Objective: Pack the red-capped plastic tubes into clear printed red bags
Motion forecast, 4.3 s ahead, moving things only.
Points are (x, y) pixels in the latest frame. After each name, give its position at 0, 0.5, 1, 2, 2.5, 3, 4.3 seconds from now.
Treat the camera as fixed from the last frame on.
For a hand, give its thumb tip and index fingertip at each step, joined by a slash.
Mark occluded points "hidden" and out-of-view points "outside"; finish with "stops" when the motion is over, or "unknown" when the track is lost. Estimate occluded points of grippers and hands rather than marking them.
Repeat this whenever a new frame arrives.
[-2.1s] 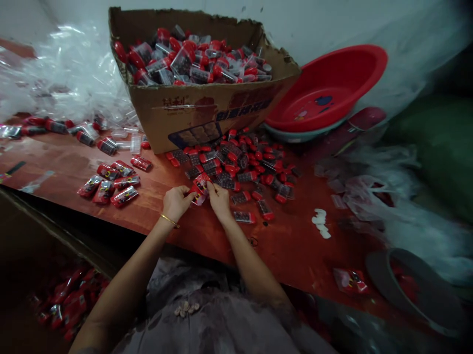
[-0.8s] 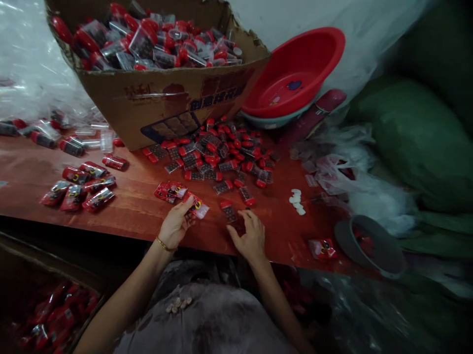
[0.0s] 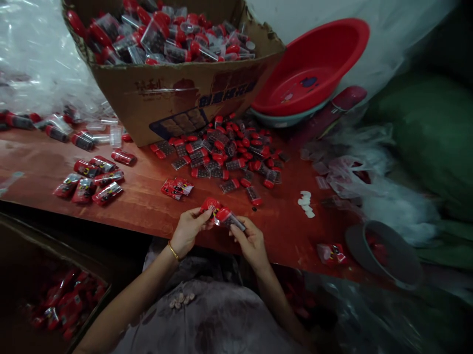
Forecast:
red printed plastic bag: (213, 208) (206, 209) (204, 210) (202, 207) (197, 207) (196, 205) (201, 202)
red-capped plastic tube: (231, 219) (230, 231) (221, 228) (224, 206) (226, 210) (227, 212) (212, 210)
left hand: (215, 209)/(213, 210) (207, 201)/(207, 205) (207, 204)/(205, 205) (213, 210)/(210, 214) (199, 205)/(196, 211) (196, 201)/(195, 209) (211, 216)/(209, 211)
right hand: (231, 225)/(229, 223) (232, 236)/(230, 238) (224, 231)/(223, 233) (226, 210)/(223, 202) (220, 212)/(223, 206) (229, 218)/(231, 217) (216, 217)/(213, 217)

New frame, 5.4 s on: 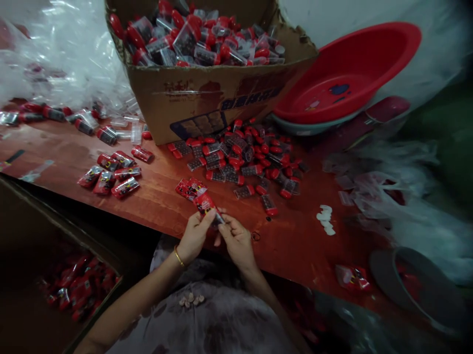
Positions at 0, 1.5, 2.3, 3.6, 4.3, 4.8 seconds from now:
red printed plastic bag: (206, 205) (155, 180) stops
red-capped plastic tube: (214, 213) (155, 180) stops
red printed plastic bag: hidden (208, 188) (213, 202) (212, 205) (216, 197) (212, 202)
red-capped plastic tube: (245, 192) (245, 192) (245, 192) (232, 220) (230, 212) (218, 211)
left hand: (215, 209)/(222, 213) (206, 191)/(208, 183) (223, 203)/(218, 203) (213, 200)/(210, 204) (226, 210)/(225, 209) (221, 206)/(219, 211)
right hand: (218, 223)/(216, 220) (218, 196)/(215, 193) (225, 200)/(218, 210) (229, 219)/(230, 218) (229, 216)/(230, 215) (222, 220)/(224, 215)

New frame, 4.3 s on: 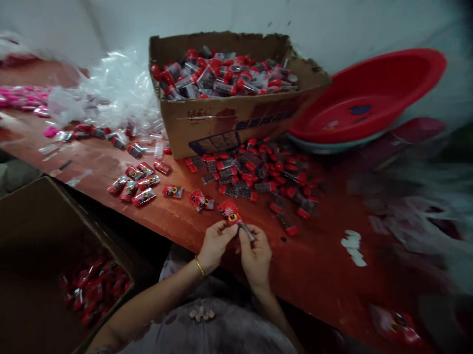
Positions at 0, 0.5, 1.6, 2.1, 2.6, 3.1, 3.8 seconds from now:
red printed plastic bag: (230, 211) (225, 215) (159, 180) stops
red-capped plastic tube: (242, 227) (231, 225) (159, 180) stops
red-capped plastic tube: (288, 225) (288, 225) (268, 224) (271, 224) (271, 224) (268, 232) (243, 247)
red printed plastic bag: hidden hidden (209, 204) (229, 212) (227, 216) (226, 220) (224, 225)
left hand: (239, 224)/(238, 223) (234, 220)/(232, 225) (207, 206)/(212, 204) (225, 219)/(221, 205) (231, 218)/(225, 219) (224, 211)/(225, 214) (222, 217)/(219, 225)
right hand: (242, 231)/(243, 230) (234, 235)/(237, 229) (263, 234)/(266, 225) (233, 214)/(227, 221) (233, 220)/(224, 228) (277, 234)/(267, 225) (243, 255)/(241, 239)

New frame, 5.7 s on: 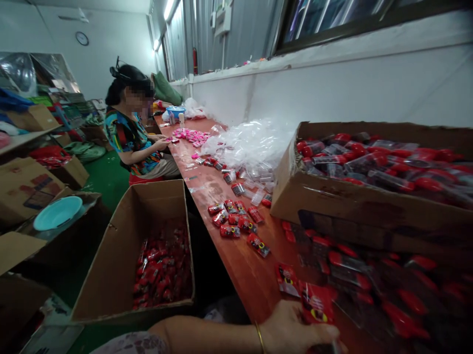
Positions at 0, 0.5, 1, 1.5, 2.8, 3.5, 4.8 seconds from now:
red-capped plastic tube: hidden hidden (314, 331) (330, 346) hidden (243, 229) (243, 229)
red printed plastic bag: (318, 304) (313, 305) (305, 307) (317, 321) hidden (243, 229) (243, 229)
red printed plastic bag: (288, 280) (288, 280) (288, 280) (288, 280) (288, 280) (298, 298) (330, 333)
left hand: (338, 335)/(332, 339) (345, 334)/(347, 349) (334, 337)/(338, 351) (340, 345)/(342, 350) (267, 247)/(269, 239) (301, 304)/(299, 283) (340, 333)/(326, 320)

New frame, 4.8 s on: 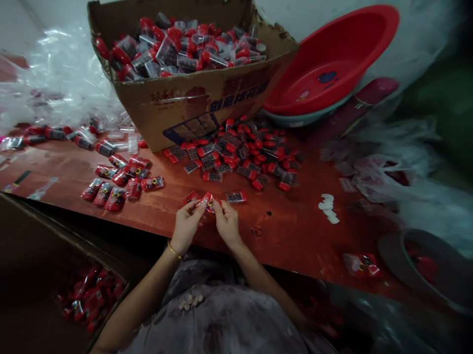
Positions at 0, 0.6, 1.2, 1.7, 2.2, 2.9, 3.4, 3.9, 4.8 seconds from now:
red printed plastic bag: (209, 204) (205, 201) (205, 204) (190, 208) (180, 217) (178, 219) (178, 224) (171, 222) (197, 210)
red-capped plastic tube: (236, 198) (237, 199) (244, 208) (225, 219) (199, 233) (196, 239) (192, 236) (187, 231) (212, 225)
left hand: (207, 202)/(204, 199) (209, 199)/(204, 205) (206, 196)/(207, 203) (205, 209)/(205, 216) (177, 209)/(187, 217) (176, 212)/(181, 220) (174, 213)/(180, 229) (174, 216)/(186, 217) (200, 214)/(203, 214)
right hand: (215, 202)/(211, 212) (228, 201)/(229, 195) (242, 209)/(245, 209) unknown

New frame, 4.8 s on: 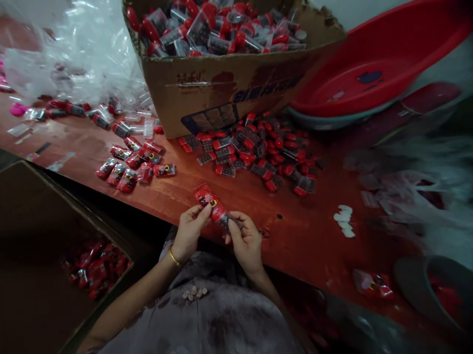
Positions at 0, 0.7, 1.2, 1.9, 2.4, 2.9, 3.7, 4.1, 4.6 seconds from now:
red printed plastic bag: (209, 202) (212, 198) (208, 199) (142, 172) stops
red-capped plastic tube: (224, 218) (220, 207) (209, 202) (142, 172) stops
red-capped plastic tube: hidden hidden hidden (246, 200) (259, 209) stops
red printed plastic bag: hidden hidden hidden (207, 195) (207, 196) (207, 197) (219, 195) (219, 203) (219, 201)
left hand: (213, 205)/(214, 207) (227, 207)/(224, 208) (219, 209)/(220, 213) (208, 196)/(208, 187) (206, 196)/(209, 193) (210, 196)/(210, 189) (219, 187)/(219, 184) (228, 204)/(224, 202) (219, 195)/(215, 200)
right hand: (230, 221)/(229, 216) (231, 214)/(230, 209) (215, 215)/(221, 217) (243, 206)/(244, 195) (232, 209)/(229, 203) (227, 212)/(222, 208) (222, 197)/(214, 198) (230, 204)/(224, 213) (257, 209)/(262, 200)

